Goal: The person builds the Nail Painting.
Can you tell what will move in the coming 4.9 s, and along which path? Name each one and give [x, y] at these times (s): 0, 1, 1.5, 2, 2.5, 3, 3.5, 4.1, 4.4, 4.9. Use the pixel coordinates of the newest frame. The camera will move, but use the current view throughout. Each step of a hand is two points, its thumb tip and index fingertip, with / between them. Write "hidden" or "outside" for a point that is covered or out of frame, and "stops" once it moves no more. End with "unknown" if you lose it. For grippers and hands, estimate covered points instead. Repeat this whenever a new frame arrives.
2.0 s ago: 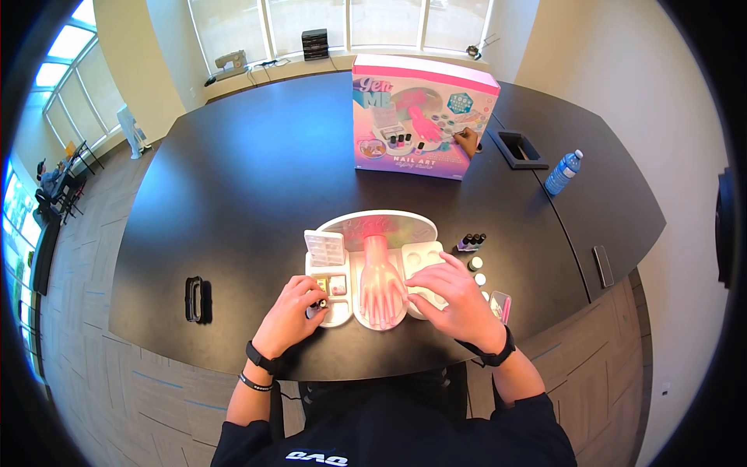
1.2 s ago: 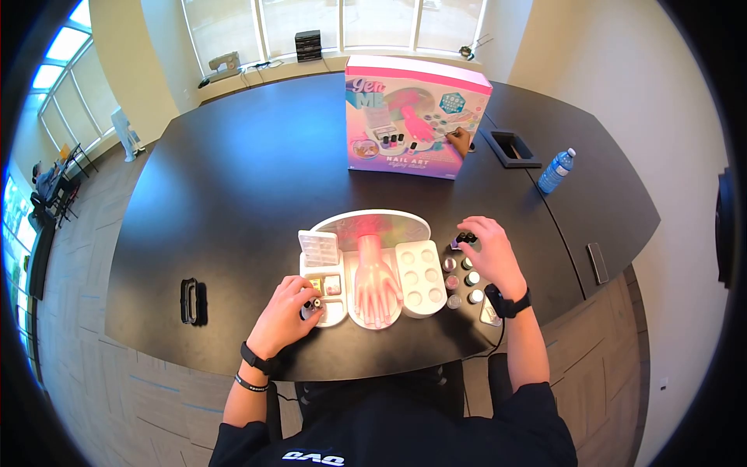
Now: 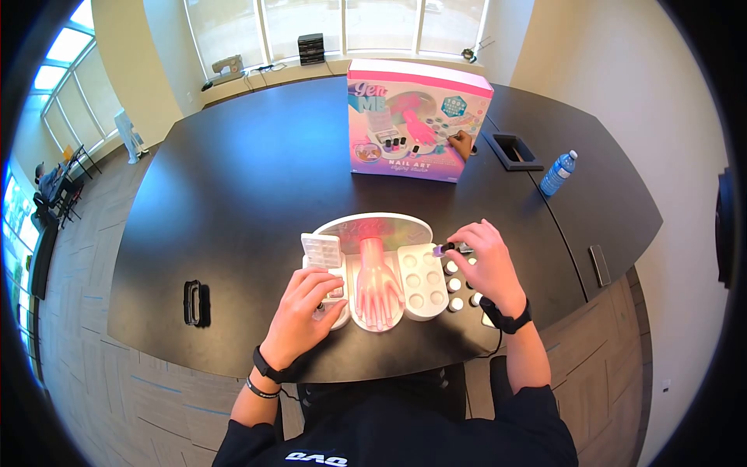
purple nail polish bottle: [444, 249] [345, 293] [330, 303] [327, 304] [327, 305] [327, 305] [327, 305] hidden hidden hidden
pale nail polish bottle: [466, 244] [466, 244] [466, 244] [466, 244] [466, 244] [466, 244] [467, 244] [458, 244] [427, 270] [381, 305]
left hand: [341, 300]/[340, 282] [351, 302]/[350, 280] [333, 307]/[333, 293] [331, 310]/[329, 299] [330, 310]/[335, 297] [330, 312]/[336, 296] [328, 315]/[328, 288] [341, 310]/[341, 288] [364, 312]/[364, 293] [377, 318]/[379, 283]
right hand: [449, 252]/[453, 241] [386, 302]/[379, 284] [411, 297]/[404, 283] [423, 294]/[420, 280] [439, 280]/[437, 265] [478, 242]/[477, 228] [472, 243]/[472, 233] [464, 247]/[466, 237] [435, 275]/[434, 263] [391, 312]/[383, 296]

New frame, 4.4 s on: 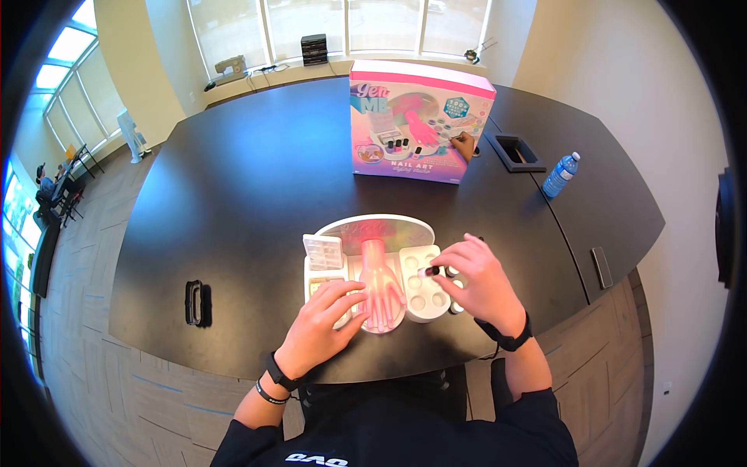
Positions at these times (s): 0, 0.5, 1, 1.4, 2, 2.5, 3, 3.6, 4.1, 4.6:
pale nail polish bottle: [428, 272] [382, 307] [346, 298] [339, 301] [338, 304] stops
teal nail polish bottle: [474, 246] [474, 246] [474, 246] [474, 246] [474, 246] [474, 246] [475, 246] [474, 247] [431, 275] [379, 317]
left hand: [365, 314]/[365, 294] [378, 319]/[380, 285] [351, 305]/[350, 288] [342, 308]/[341, 294] [341, 310]/[342, 297] [342, 312]/[343, 298] [336, 313]/[339, 297] [327, 300]/[327, 288] [350, 306]/[351, 292] [375, 324]/[379, 301]
right hand: [436, 277]/[436, 265] [392, 313]/[384, 297] [402, 299]/[395, 282] [420, 294]/[414, 274] [433, 284]/[430, 268] [473, 248]/[472, 236] [483, 242]/[481, 233] [480, 242]/[478, 235] [442, 273]/[440, 259] [389, 319]/[381, 299]

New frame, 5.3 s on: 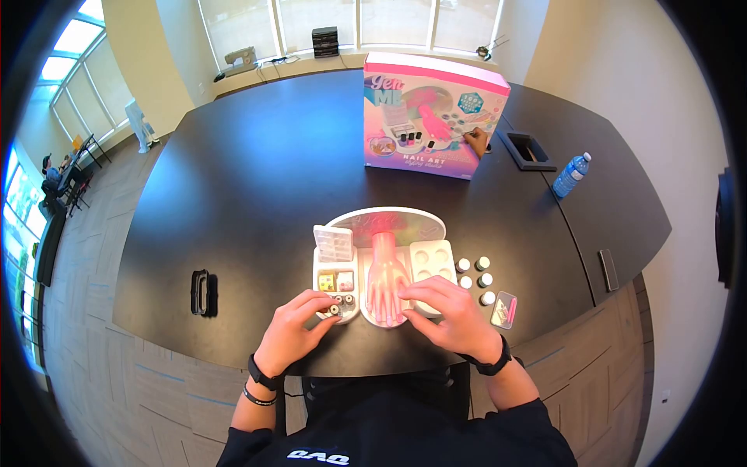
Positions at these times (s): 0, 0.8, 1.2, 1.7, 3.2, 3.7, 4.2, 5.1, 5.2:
purple glitter jar: [463, 265] [463, 265] [463, 265] [463, 265] [463, 265] [462, 265] [465, 251] [422, 254] [422, 255]
left hand: [334, 316]/[333, 301] [327, 316]/[327, 303] [327, 317]/[327, 304] [328, 317]/[327, 306] [342, 310]/[340, 299] [353, 301]/[349, 290] [351, 300]/[348, 289] [358, 305]/[357, 291] [358, 306]/[356, 291]
right hand: [407, 312]/[402, 292] [419, 313]/[415, 304] [423, 314]/[418, 305] [425, 314]/[421, 305] [493, 255]/[493, 243] [467, 270]/[460, 258] [468, 258]/[464, 244] [424, 259]/[423, 250] [423, 258]/[423, 250]

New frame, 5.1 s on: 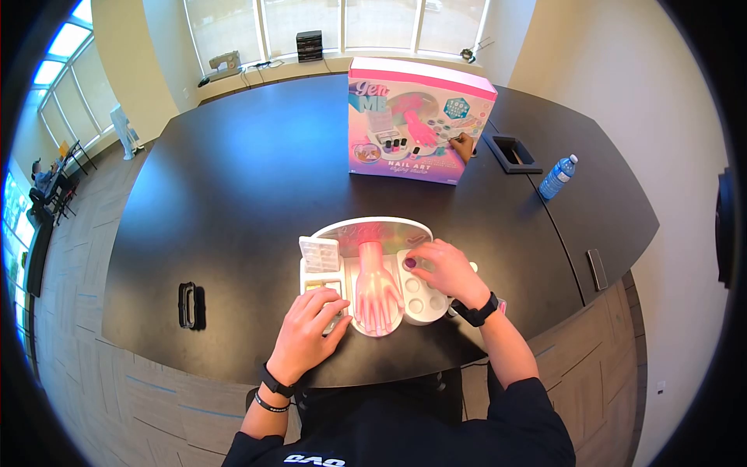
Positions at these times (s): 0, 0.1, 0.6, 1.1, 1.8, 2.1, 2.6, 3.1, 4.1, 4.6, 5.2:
green glitter jar: hidden hidden hidden hidden [471, 268] [471, 266] [444, 254] [431, 260] stops
right hand: [411, 267]/[410, 257] [410, 266]/[410, 258] [412, 266]/[411, 261] [439, 259]/[435, 248] [468, 272]/[469, 257] [468, 271]/[470, 259] [443, 261]/[441, 245] [430, 268]/[427, 251] [438, 265]/[436, 250] [453, 287]/[455, 274] [454, 284]/[456, 276]

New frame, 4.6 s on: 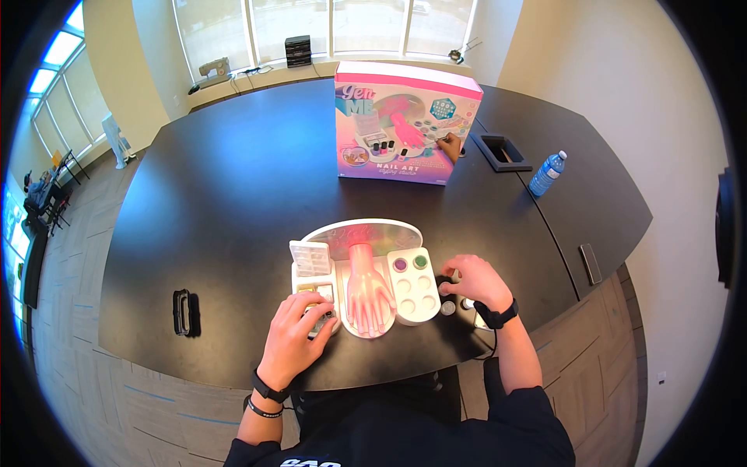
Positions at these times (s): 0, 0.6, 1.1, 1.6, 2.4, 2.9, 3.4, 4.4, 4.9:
pink glitter jar: [445, 287] [446, 282] [440, 270] [409, 281] [404, 283] stops
teal glitter jar: [466, 284] [466, 284] [466, 284] [466, 284] [466, 284] [466, 284] [466, 284] [465, 282] [448, 271]
right hand: [445, 287]/[446, 273] [446, 283]/[448, 275] [438, 269]/[441, 263] [409, 282]/[410, 272] [404, 288]/[407, 280] [403, 287]/[406, 276] [457, 279]/[460, 265] [464, 287]/[468, 276] [450, 276]/[449, 263]

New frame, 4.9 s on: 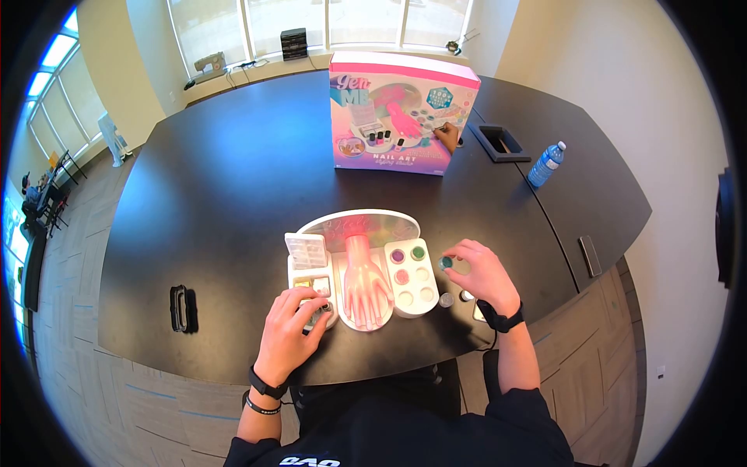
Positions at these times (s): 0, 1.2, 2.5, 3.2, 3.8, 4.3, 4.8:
teal glitter jar: [446, 263] [423, 273] stops
silver glitter jar: [446, 300] [446, 300] [446, 298] [450, 285] [421, 290] [408, 297] [407, 297]
right hand: [449, 268]/[447, 255] [425, 278]/[423, 266] [444, 303]/[448, 287] [451, 288]/[451, 278] [422, 295]/[419, 281] [410, 300]/[406, 289] [408, 302]/[405, 291]

